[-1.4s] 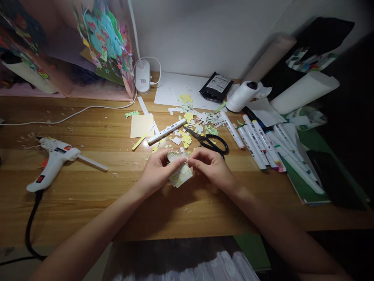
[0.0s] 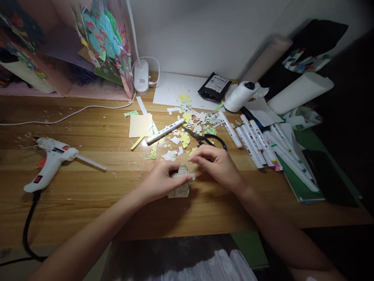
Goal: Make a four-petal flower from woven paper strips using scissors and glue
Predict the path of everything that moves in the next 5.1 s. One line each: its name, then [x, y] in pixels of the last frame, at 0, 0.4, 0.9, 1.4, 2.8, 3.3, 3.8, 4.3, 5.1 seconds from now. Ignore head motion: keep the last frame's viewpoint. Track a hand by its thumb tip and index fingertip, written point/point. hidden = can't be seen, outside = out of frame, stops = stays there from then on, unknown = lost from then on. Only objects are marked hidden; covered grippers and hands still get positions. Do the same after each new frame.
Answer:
pale green woven paper flower: [180, 182] [180, 183] [180, 182] [180, 178] [177, 164] [170, 151] [178, 162] [179, 165] [168, 176]
left hand: [192, 177]/[178, 184] [191, 178]/[185, 185] [194, 177]/[182, 184] [193, 174]/[171, 179] [180, 153]/[177, 160] [170, 144]/[170, 143] [181, 153]/[179, 153] [185, 161]/[181, 163] [176, 171]/[177, 166]
right hand: [189, 159]/[190, 163] [186, 166]/[188, 171] [189, 160]/[189, 165] [190, 167]/[190, 173] [186, 165]/[196, 161] [191, 157]/[192, 153] [188, 157]/[188, 155] [187, 161]/[188, 161] [185, 165]/[185, 170]

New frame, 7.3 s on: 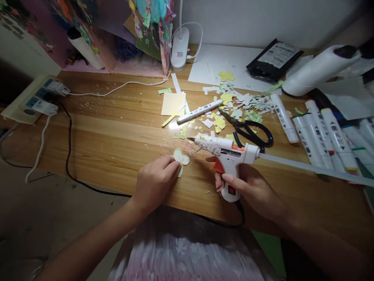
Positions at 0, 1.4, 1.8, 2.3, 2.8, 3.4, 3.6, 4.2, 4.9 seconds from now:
white hot glue gun: [228, 155] [228, 172] [223, 174] [218, 182] [219, 181] [222, 177] [222, 177] [222, 180] [234, 171]
left hand: [179, 168]/[178, 168] [181, 166]/[182, 166] [181, 166]/[182, 167] [178, 167]/[182, 166] [178, 167]/[181, 166] [175, 171]/[182, 168] [175, 171]/[182, 167] [173, 171]/[181, 168] [174, 176]/[181, 169]
right hand: [221, 175]/[219, 187] [222, 185]/[222, 197] [218, 187]/[219, 198] [213, 198]/[218, 209] [213, 197]/[223, 212] [216, 191]/[210, 194] [216, 191]/[207, 190] [215, 195]/[210, 199] [226, 185]/[225, 195]

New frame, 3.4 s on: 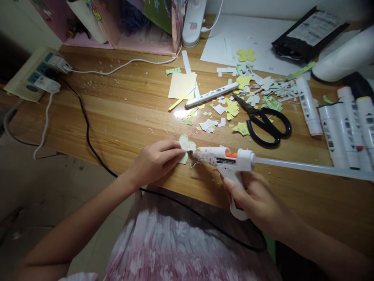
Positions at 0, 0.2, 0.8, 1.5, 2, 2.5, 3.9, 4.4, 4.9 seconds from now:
pale green woven paper flower: [186, 146] [186, 146] [186, 147] [186, 146] [186, 146] [186, 147] [157, 137] [167, 141] [193, 140]
white hot glue gun: [230, 165] [230, 165] [229, 168] [245, 160] [239, 158] [252, 160] [185, 164] [108, 129] [94, 112]
left hand: [180, 157]/[187, 154] [179, 157]/[187, 153] [178, 157]/[186, 154] [178, 161]/[185, 155] [183, 155]/[185, 153] [183, 148]/[185, 150] [176, 190]/[176, 180] [97, 147]/[99, 140] [81, 118]/[86, 109]
right hand: [222, 179]/[215, 182] [223, 178]/[213, 177] [222, 182]/[215, 186] [235, 173]/[231, 183] [232, 172]/[235, 189] [242, 176]/[243, 199] [170, 193]/[159, 178] [171, 138]/[176, 128] [200, 136]/[206, 133]

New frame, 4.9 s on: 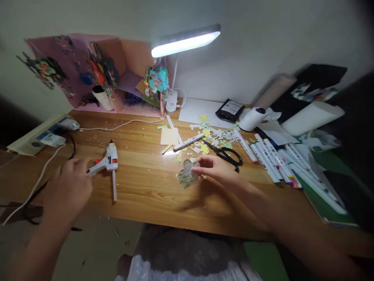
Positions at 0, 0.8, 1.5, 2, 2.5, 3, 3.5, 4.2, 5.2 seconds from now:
pale green woven paper flower: [188, 173] [203, 155] [205, 159] [207, 159] [207, 157] [204, 157] [197, 149] [192, 147] [187, 143]
black scissors: [222, 153] [222, 153] [222, 153] [222, 153] [222, 153] [222, 152] [231, 151] [221, 162] [223, 177]
left hand: [100, 166]/[102, 158] [204, 155]/[196, 159] [206, 159]/[200, 163] [208, 159]/[201, 163] [209, 158]/[201, 160] [210, 162]/[206, 162] [203, 152]/[198, 150] [195, 144]/[197, 143] [185, 140]/[193, 137]
right hand: [192, 170]/[195, 168] [241, 140]/[238, 141] [216, 156]/[214, 160] [213, 158]/[213, 168] [211, 163]/[213, 169] [227, 152]/[226, 150] [224, 154]/[229, 157] [246, 150]/[211, 174] [258, 163]/[220, 196]

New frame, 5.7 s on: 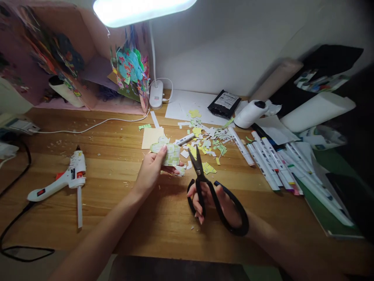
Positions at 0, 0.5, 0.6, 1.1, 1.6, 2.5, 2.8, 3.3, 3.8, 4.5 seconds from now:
pale green woven paper flower: [166, 151] [175, 163] [175, 164] [173, 164] [176, 167] [174, 166] [175, 166] [183, 171] [192, 190] [189, 171]
black scissors: [204, 183] [199, 192] [200, 191] [199, 194] [198, 193] [199, 197] [198, 197] [214, 173] [214, 177] [215, 165]
left hand: [171, 146]/[179, 160] [182, 160]/[182, 178] [185, 163]/[183, 177] [184, 163]/[182, 171] [188, 166]/[185, 166] [184, 168]/[180, 167] [184, 167]/[180, 168] [193, 174]/[191, 170] [198, 186]/[195, 192] [195, 175]/[187, 173]
right hand: [218, 185]/[189, 197] [216, 204]/[190, 211] [215, 205]/[191, 211] [214, 206]/[190, 212] [213, 209]/[192, 211] [210, 215]/[195, 218] [208, 215]/[195, 218] [212, 176]/[201, 184] [198, 186]/[203, 187] [208, 167]/[206, 176]

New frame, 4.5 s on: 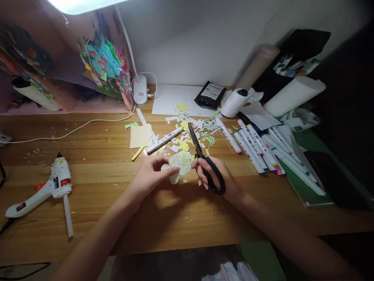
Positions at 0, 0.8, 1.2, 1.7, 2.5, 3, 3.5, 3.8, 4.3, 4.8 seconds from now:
pale green woven paper flower: [178, 165] [169, 158] [171, 160] [169, 159] [169, 159] [167, 159] [164, 157] [166, 160] [164, 163] [160, 161]
black scissors: [201, 157] [189, 182] [190, 181] [189, 182] [190, 182] [191, 185] [191, 186] [188, 184] [188, 185] [189, 189]
left hand: [183, 169]/[176, 168] [174, 159]/[170, 157] [178, 161]/[172, 160] [174, 159]/[172, 155] [175, 160]/[172, 156] [173, 160]/[169, 157] [168, 156]/[166, 154] [171, 160]/[167, 162] [171, 162]/[167, 164] [167, 159]/[157, 160]
right hand: [196, 159]/[195, 169] [206, 188]/[184, 200] [208, 190]/[184, 201] [209, 197]/[186, 200] [205, 197]/[187, 201] [202, 198]/[189, 202] [201, 200]/[190, 202] [210, 196]/[186, 204] [210, 203]/[189, 203] [207, 207]/[191, 206]

